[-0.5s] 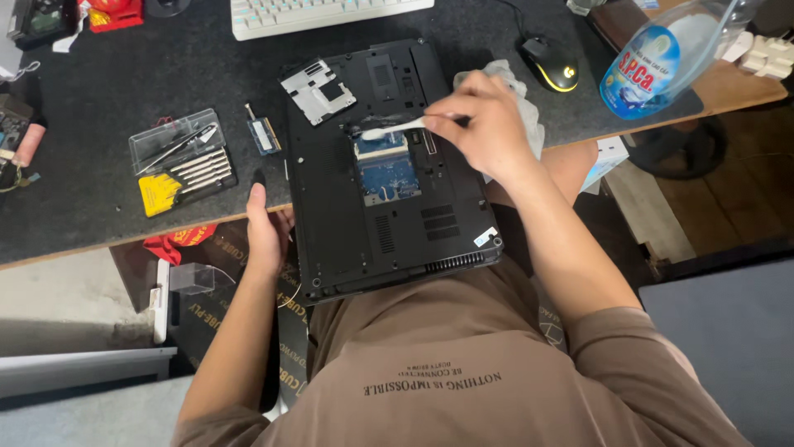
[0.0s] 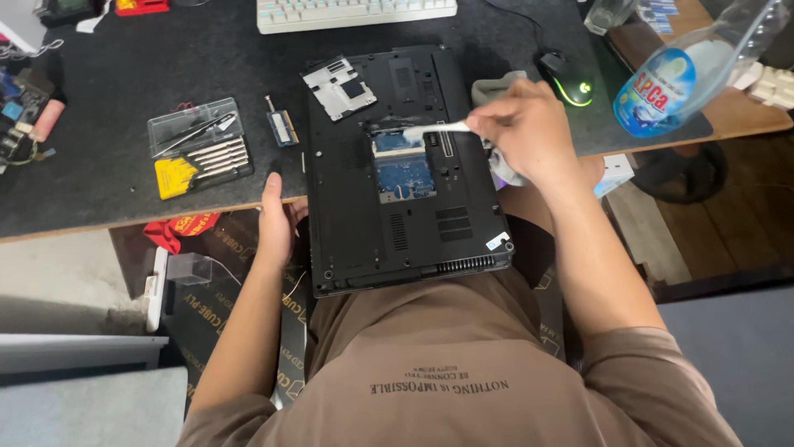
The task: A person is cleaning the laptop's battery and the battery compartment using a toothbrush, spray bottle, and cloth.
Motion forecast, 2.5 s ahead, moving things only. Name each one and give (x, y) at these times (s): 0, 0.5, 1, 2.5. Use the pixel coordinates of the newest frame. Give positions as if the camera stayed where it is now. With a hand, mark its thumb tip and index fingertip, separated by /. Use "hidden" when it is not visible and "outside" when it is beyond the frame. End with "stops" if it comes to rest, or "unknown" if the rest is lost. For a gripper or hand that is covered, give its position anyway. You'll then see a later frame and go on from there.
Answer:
white toothbrush: (449, 128) (428, 146) (422, 135) (408, 121)
left hand: (277, 183)/(318, 204) (277, 184)/(321, 206) (280, 187)/(328, 206) (304, 188)/(328, 218)
right hand: (467, 129)/(467, 122) (455, 140)/(454, 138) (449, 126)/(450, 125) (433, 123)/(438, 122)

